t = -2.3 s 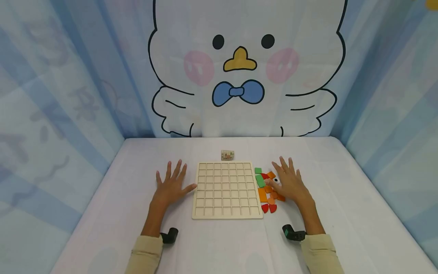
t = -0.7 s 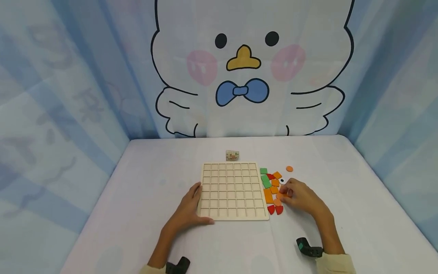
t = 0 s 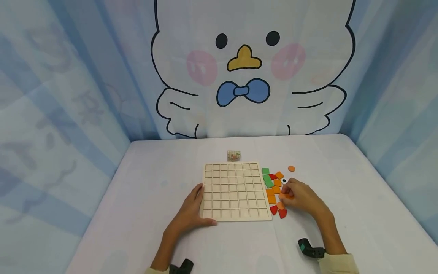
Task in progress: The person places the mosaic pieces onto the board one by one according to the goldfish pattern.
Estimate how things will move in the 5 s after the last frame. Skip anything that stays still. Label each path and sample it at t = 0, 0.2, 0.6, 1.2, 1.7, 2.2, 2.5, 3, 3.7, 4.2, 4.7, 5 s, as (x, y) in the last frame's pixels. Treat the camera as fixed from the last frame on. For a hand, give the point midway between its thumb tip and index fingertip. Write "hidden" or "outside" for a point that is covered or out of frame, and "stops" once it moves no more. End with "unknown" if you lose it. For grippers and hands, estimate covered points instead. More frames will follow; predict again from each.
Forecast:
orange round piece: (282, 196) (283, 193) (277, 189) (258, 186) (249, 185) (236, 183) (228, 183) (212, 183) (208, 181) stops
right hand: (282, 196) (282, 193) (278, 189) (258, 185) (249, 184) (236, 182) (228, 183) (213, 182) stops

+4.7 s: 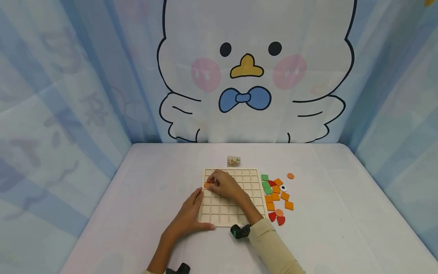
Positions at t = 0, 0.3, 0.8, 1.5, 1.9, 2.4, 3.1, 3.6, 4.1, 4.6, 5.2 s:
orange round piece: (291, 176) (291, 176) (291, 176) (291, 176) (290, 176) (290, 176) (290, 177) (289, 178) (282, 176) (268, 179) (251, 180)
right hand: (209, 184) (210, 184) (217, 184) (251, 174) (282, 171) (289, 174) (290, 175) (290, 177) (282, 175) (267, 178) (251, 180)

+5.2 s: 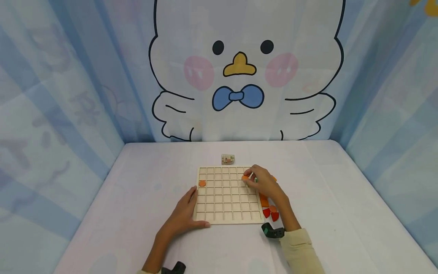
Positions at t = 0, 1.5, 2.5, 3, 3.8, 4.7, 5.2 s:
orange round piece: (245, 178) (203, 197) stops
right hand: (245, 178) (203, 197) (202, 197) (202, 197) (216, 193) (252, 195) (270, 204)

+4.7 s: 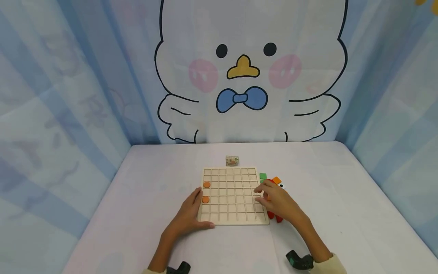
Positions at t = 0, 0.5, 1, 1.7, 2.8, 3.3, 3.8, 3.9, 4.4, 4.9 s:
orange round piece: (277, 210) (277, 210) (277, 210) (278, 208) (274, 205) (258, 205) (240, 207) (236, 207) (222, 207) (215, 207)
right hand: (256, 196) (275, 206) (279, 213) (277, 208) (274, 206) (257, 204) (239, 206) (236, 207) (222, 206) (214, 205)

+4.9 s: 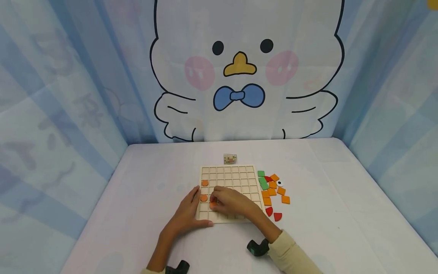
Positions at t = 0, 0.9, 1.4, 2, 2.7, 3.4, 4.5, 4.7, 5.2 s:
right hand: (213, 204) (213, 204) (214, 203) (229, 195) (252, 184) (266, 184) (267, 176) stops

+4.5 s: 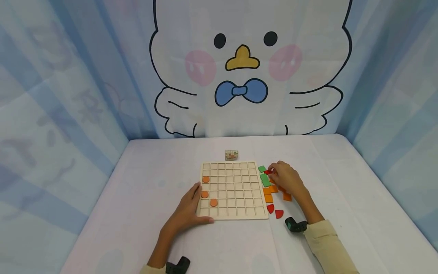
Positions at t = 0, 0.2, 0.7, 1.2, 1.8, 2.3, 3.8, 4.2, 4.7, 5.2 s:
red quarter-circle piece: (268, 173) (268, 172) (268, 172) (268, 170) (252, 171) (231, 178) (222, 179) stops
right hand: (269, 173) (269, 172) (269, 172) (269, 171) (253, 172) (233, 177) (223, 179) (224, 179) (228, 176) (239, 174)

